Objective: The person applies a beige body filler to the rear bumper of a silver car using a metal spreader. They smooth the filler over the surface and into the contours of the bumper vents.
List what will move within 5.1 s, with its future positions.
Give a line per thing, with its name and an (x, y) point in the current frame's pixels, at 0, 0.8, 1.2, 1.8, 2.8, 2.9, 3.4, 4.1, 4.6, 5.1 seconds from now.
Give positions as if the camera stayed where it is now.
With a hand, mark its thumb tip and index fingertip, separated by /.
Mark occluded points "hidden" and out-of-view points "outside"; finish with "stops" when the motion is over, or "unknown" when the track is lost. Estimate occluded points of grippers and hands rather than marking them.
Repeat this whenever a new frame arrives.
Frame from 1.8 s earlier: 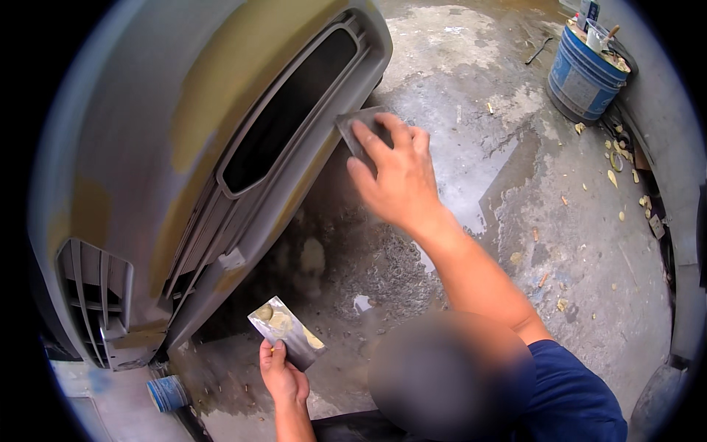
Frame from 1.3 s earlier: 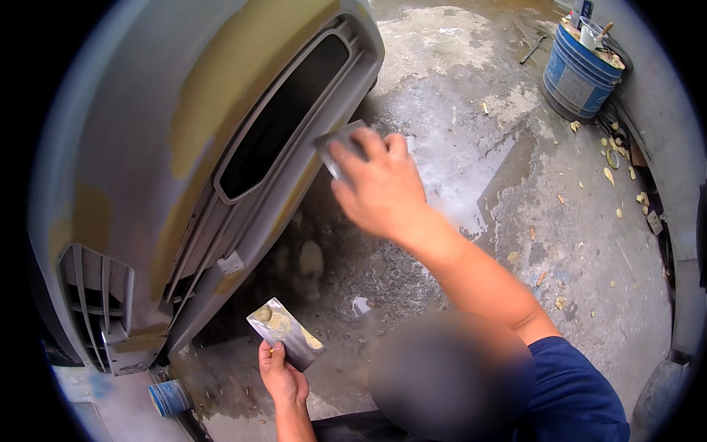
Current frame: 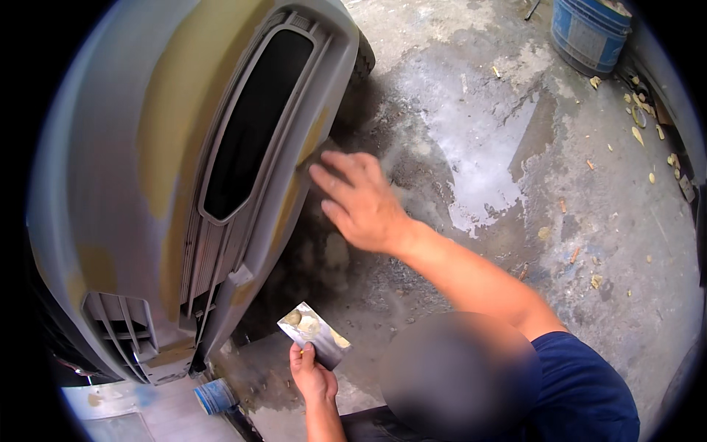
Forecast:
metal spreader blade: (321, 164) (307, 210) (304, 204) (296, 238) (295, 252) (316, 206) (316, 189) (318, 239) (354, 302) (373, 193)
metal plate with beige filler blob: (314, 335) (311, 338) (309, 345) (306, 348) (304, 349) (304, 350) (304, 349) (303, 339) (295, 322) (281, 332)
cigarette with yellow filter: hidden hidden hidden hidden hidden hidden hidden (292, 360) (283, 357) (270, 358)
left hand: (308, 344)/(304, 334) (306, 347)/(303, 337) (302, 354)/(297, 344) (300, 359)/(294, 347) (298, 360)/(293, 349) (298, 361)/(292, 350) (298, 359)/(291, 348) (298, 352)/(291, 340) (297, 343)/(286, 330) (276, 347)/(267, 333)
right hand: (331, 205)/(317, 172) (316, 248)/(302, 215) (311, 244)/(297, 210) (305, 272)/(285, 248) (309, 280)/(286, 258) (319, 248)/(304, 217) (323, 234)/(308, 206) (339, 277)/(319, 250) (378, 326)/(351, 317) (353, 183)/(334, 172)

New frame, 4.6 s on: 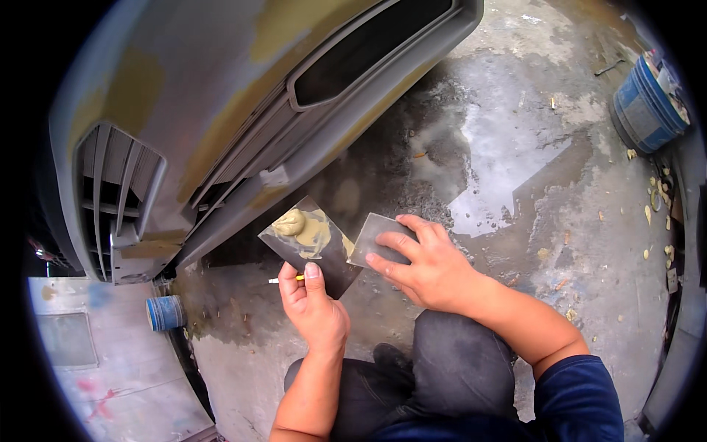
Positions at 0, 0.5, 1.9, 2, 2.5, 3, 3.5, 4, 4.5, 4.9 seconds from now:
metal spreader blade: (380, 243) (452, 147) (414, 98) (414, 99) (424, 90) (422, 98) (435, 82) (412, 95) (367, 139) (346, 167)
metal plate with beige filler blob: (313, 245) (290, 253) (304, 262) (305, 262) (308, 260) (307, 260) (306, 261) (304, 263) (297, 269) (291, 272)
cigarette with yellow filter: (286, 280) (269, 278) (285, 276) (286, 275) (289, 274) (287, 274) (286, 276) (284, 278) (278, 285) (273, 288)
left hand: (308, 268)/(299, 252) (281, 268)/(273, 251) (295, 275)/(288, 252) (295, 274)/(288, 251) (298, 271)/(291, 250) (297, 273)/(290, 252) (296, 274)/(289, 253) (295, 276)/(286, 255) (288, 282)/(279, 262) (281, 285)/(274, 265)
right hand: (393, 276)/(373, 257) (446, 129)/(419, 114) (407, 125)/(398, 104) (407, 126)/(398, 105) (419, 121)/(410, 99) (419, 124)/(412, 97) (428, 114)/(424, 84) (405, 126)/(406, 90) (354, 170)/(361, 131) (337, 197)/(341, 160)

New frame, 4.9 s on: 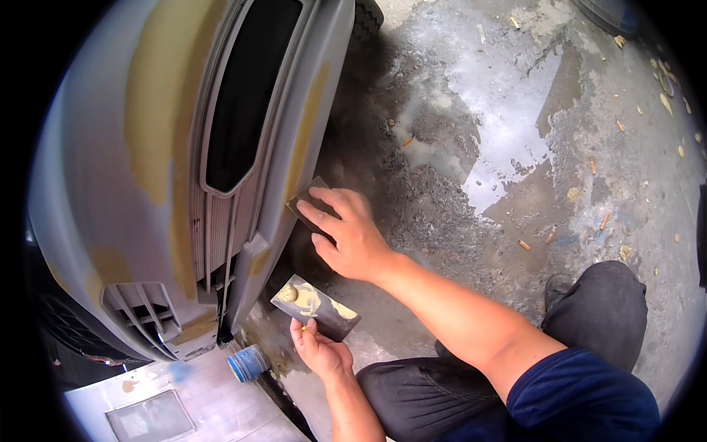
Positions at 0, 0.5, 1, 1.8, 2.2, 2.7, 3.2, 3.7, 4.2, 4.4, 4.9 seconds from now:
metal spreader blade: (314, 204) (311, 220) (319, 231) (324, 228) (323, 214) (335, 198) (338, 139) (330, 87) (324, 112) (343, 89) (315, 162)
right hand: (320, 234)/(304, 202) (317, 244)/(304, 213) (313, 199)/(299, 188) (313, 205)/(306, 188) (311, 198)/(307, 174) (321, 178)/(323, 151) (330, 138)/(328, 120) (332, 109)/(335, 88) (327, 124)/(330, 94) (344, 115)/(343, 82) (316, 192)/(306, 156)

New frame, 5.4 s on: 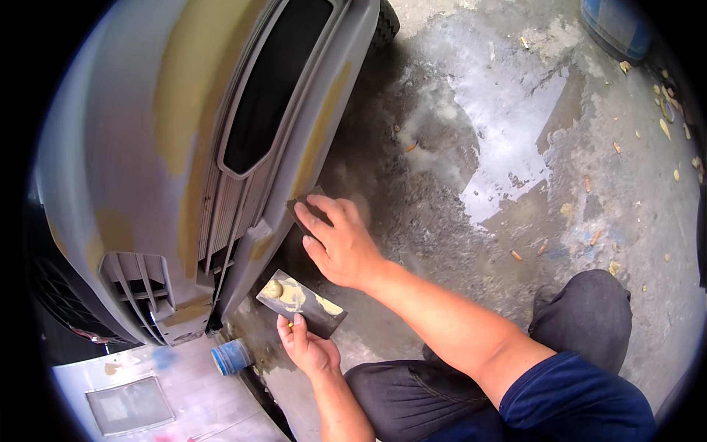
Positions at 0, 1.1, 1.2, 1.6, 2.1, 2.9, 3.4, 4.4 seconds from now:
metal spreader blade: (310, 214) (316, 186) (321, 182) (334, 136) (345, 111) (354, 116) (371, 90) (355, 103)
right hand: (310, 241)/(302, 209) (323, 217)/(311, 192) (329, 212)/(319, 186) (337, 174)/(329, 145) (345, 152)/(342, 117) (357, 147)/(354, 114) (362, 117)/(366, 87) (358, 132)/(357, 100)

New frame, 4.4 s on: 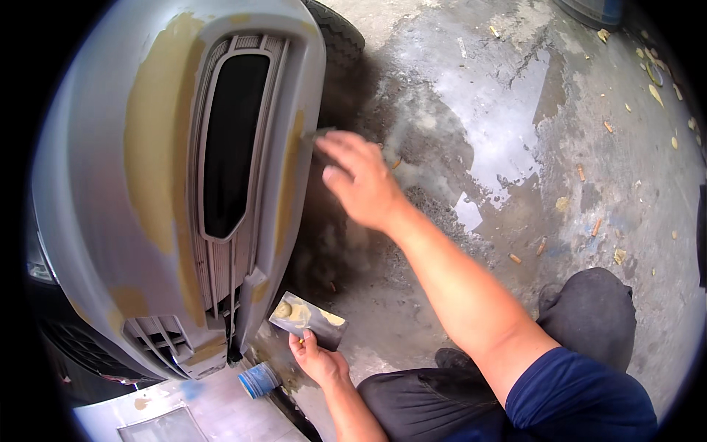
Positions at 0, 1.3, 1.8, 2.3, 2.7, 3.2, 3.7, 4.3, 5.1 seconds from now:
metal spreader blade: (320, 144) (308, 221) (324, 183) (345, 242) (359, 281) (336, 328) (323, 326) (281, 349) (389, 270)
metal plate with beige filler blob: (307, 320) (301, 330) (301, 332) (300, 329) (288, 335) (265, 352) (295, 339) (324, 347) (318, 319)
cigarette with yellow filter: (300, 339) (295, 350) (293, 352) (293, 348) (281, 359) (267, 382) (294, 370) (301, 352) (309, 339)
left hand: (305, 331)/(295, 323) (299, 340)/(289, 332) (298, 342)/(288, 334) (297, 339)/(288, 328) (288, 347)/(277, 340) (280, 365)/(265, 358) (308, 358)/(293, 346) (314, 355)/(305, 334) (317, 338)/(304, 311)
right hand: (328, 172)/(322, 140) (316, 249)/(307, 222) (326, 221)/(323, 193) (330, 320)/(315, 308) (351, 291)/(338, 277) (337, 324)/(331, 312) (324, 322)/(318, 305) (319, 339)/(279, 360) (417, 267)/(369, 254)

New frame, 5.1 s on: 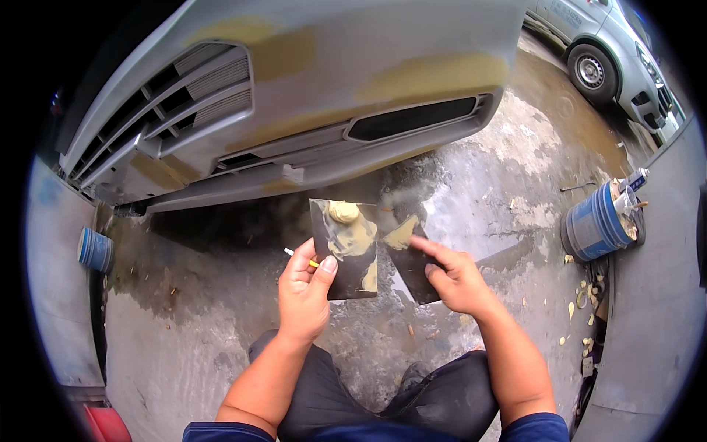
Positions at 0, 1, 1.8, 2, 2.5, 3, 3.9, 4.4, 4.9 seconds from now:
metal spreader blade: (413, 259) (485, 248) (494, 248) (500, 249) (521, 251) (520, 256) (519, 229) (509, 234) (535, 190)
metal plate with beige filler blob: (345, 249) (498, 190) (509, 192) (518, 194) (548, 200) (536, 205) (469, 206) (496, 187) (505, 182)
cigarette with yellow filter: (302, 257) (474, 397) (577, 357) (563, 358) (570, 337) (487, 258) hidden hidden hidden
left hand: (333, 260)/(331, 235) outside/(545, 435) outside/(577, 411) outside/(555, 413) (474, 401)/(565, 372) (427, 273)/(427, 274) (469, 221)/(459, 200) (494, 196)/(486, 178) (504, 198)/(499, 180)
right hand: (430, 268)/(413, 241) (488, 237)/(492, 243) (498, 235)/(498, 238) (506, 235)/(505, 240) (531, 238)/(530, 244) (524, 245)/(523, 248) (517, 248)/(523, 209) (512, 242)/(505, 223) (519, 211)/(532, 186)

